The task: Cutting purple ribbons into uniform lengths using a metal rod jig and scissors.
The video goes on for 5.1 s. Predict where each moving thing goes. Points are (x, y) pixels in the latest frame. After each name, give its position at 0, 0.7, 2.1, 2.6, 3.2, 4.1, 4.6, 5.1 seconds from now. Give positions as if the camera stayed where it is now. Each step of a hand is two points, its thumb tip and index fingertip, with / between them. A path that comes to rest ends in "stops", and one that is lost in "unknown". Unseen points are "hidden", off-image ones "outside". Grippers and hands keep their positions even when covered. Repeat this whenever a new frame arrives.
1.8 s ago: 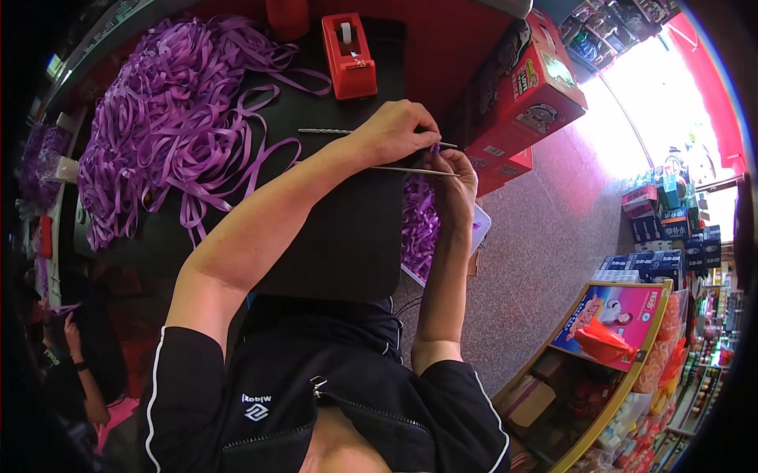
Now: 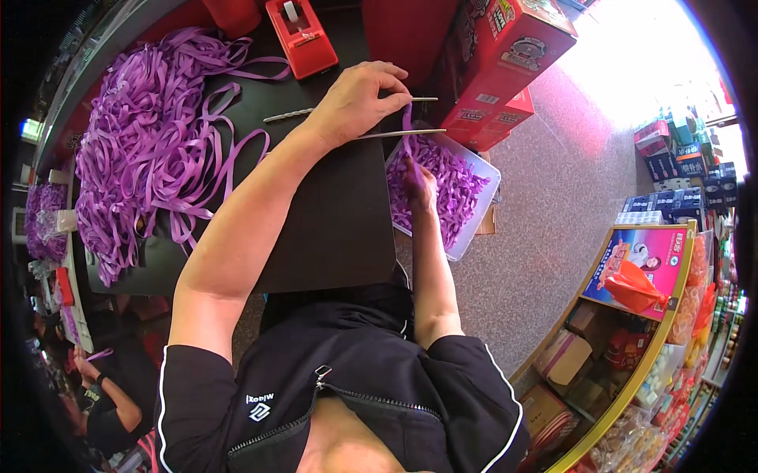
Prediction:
purple ribbon strip: (407, 132) (404, 144) (404, 157) (411, 176) (415, 212) (435, 39) (417, 72) (419, 117)
right hand: (410, 161)/(405, 164) (397, 181)/(400, 185) (401, 218)/(403, 211) (412, 260)/(412, 255) (415, 324)/(415, 314) outside (421, 6)/(407, 4) (400, 85)/(389, 79)

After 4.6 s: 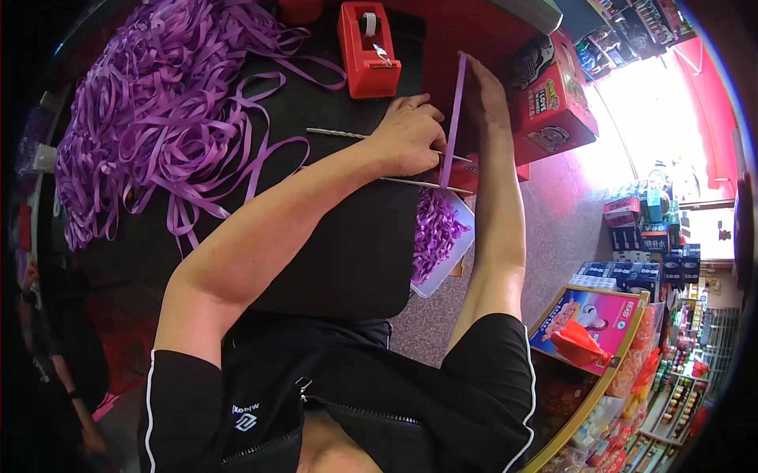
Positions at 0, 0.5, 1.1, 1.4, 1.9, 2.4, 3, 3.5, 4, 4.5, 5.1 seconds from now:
purple ribbon strip: (454, 124) (439, 165) (429, 202) (437, 213) (450, 189) (457, 144) (449, 162) (450, 163) (451, 157) (447, 166) (447, 170)
left hand: (431, 157)/(438, 152) (432, 150)/(435, 145) (433, 151)/(440, 146) (435, 151)/(443, 145) (435, 154)/(443, 147) (436, 155)/(442, 147) (434, 150)/(446, 139) (432, 151)/(455, 145) (434, 148)/(458, 137) (433, 150)/(450, 145) (437, 150)/(447, 144)
right hand: (475, 61)/(462, 54) (425, 125)/(415, 115) (417, 266)/(413, 257) (429, 286)/(426, 277) (481, 238)/(477, 222) (474, 110)/(462, 102) (455, 126)/(443, 122) (458, 127)/(449, 120) (467, 111)/(457, 103) (450, 133)/(440, 127) (449, 204)/(438, 195)

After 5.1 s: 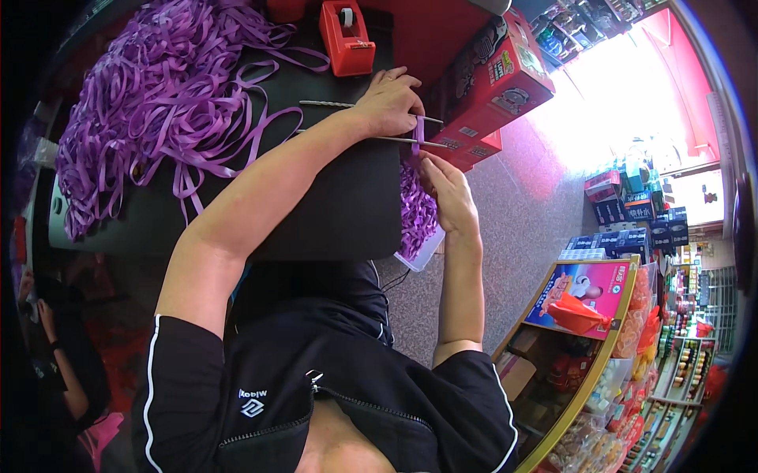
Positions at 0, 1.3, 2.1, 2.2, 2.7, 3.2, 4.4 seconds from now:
purple ribbon strip: (419, 134) hidden hidden hidden hidden hidden (418, 149)
small piece of clear tape: hidden hidden (373, 43) (366, 41) (373, 44) (373, 41) (445, 113)
left hand: (408, 118)/(417, 113) (415, 95)/(429, 109) (424, 98)/(442, 106) (427, 100)/(451, 104) (423, 100)/(452, 103) (417, 96)/(449, 98) (433, 128)/(437, 119)
right hand: (425, 161)/(414, 156) (408, 35)/(401, 37) (383, 28)/(387, 39) (378, 36)/(381, 46) (377, 47)/(377, 54) (377, 48)/(374, 53) (461, 119)/(441, 118)

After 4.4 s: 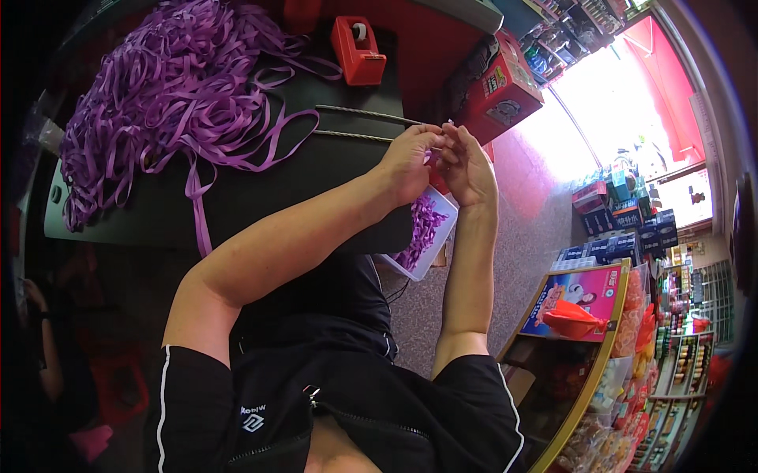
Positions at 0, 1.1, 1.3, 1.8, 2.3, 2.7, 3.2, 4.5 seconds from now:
purple ribbon strip: (428, 155) (427, 131) (425, 130) (425, 132) (427, 140) stops
left hand: (441, 135)/(444, 128) (453, 140)/(451, 140) (453, 142)/(452, 141) (452, 142)/(452, 140) (417, 107)/(429, 119) (412, 104)/(428, 119) (413, 104)/(429, 121) (411, 103)/(421, 120)
right hand: (464, 128)/(446, 128) (457, 132)/(450, 136) (455, 138)/(449, 138) (455, 141)/(454, 145) (447, 126)/(442, 130) (429, 130)/(427, 135) (426, 132)/(431, 140) (423, 145)/(409, 139)

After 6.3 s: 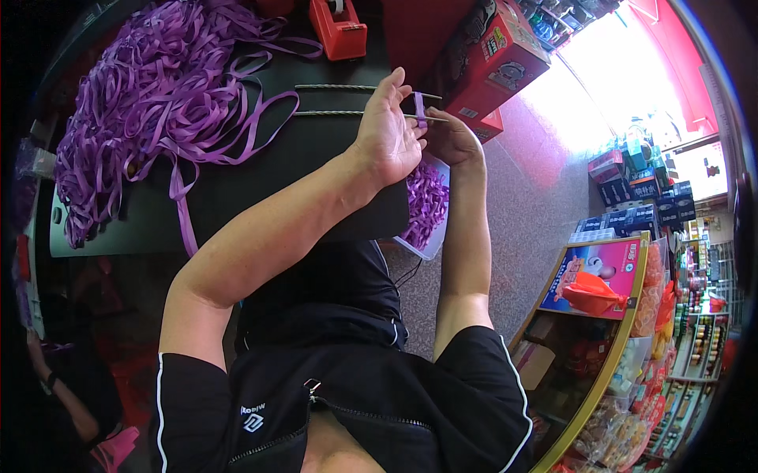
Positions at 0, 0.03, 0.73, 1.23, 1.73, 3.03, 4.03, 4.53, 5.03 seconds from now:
left hand: (396, 70)/(415, 89) (396, 70)/(415, 89) (392, 68)/(413, 87) (396, 68)/(418, 87) (397, 67)/(418, 87) (396, 101)/(397, 87) stops
right hand: (431, 110)/(419, 111) (430, 111)/(417, 111) (415, 109)/(407, 107) (414, 107)/(431, 108) (425, 105)/(430, 109) (414, 90)/(409, 88) (424, 110)/(423, 112) (424, 89)/(418, 90) (439, 93)/(432, 101)

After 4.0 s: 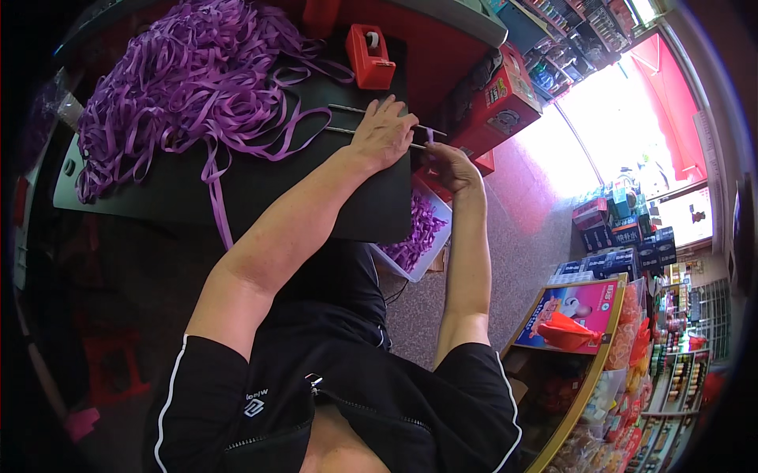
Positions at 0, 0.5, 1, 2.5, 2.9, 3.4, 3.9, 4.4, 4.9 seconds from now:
purple ribbon strip: (430, 137) (432, 143) (436, 145) (442, 145) (442, 149) (441, 142) (458, 146) hidden hidden
left hand: (409, 133)/(413, 122) (409, 133)/(413, 121) (412, 133)/(416, 121) (412, 133)/(414, 122) (411, 132)/(415, 121) (411, 132)/(414, 121) (410, 133)/(414, 122) (453, 177)/(462, 169) (399, 299)/(407, 294)
right hand: (431, 145)/(429, 146) (433, 127)/(427, 127) (445, 132)/(437, 139) (446, 148)/(442, 153) (441, 130)/(436, 128) (446, 151)/(441, 156) (462, 154)/(460, 156) (424, 209)/(426, 209) (346, 188)/(320, 161)

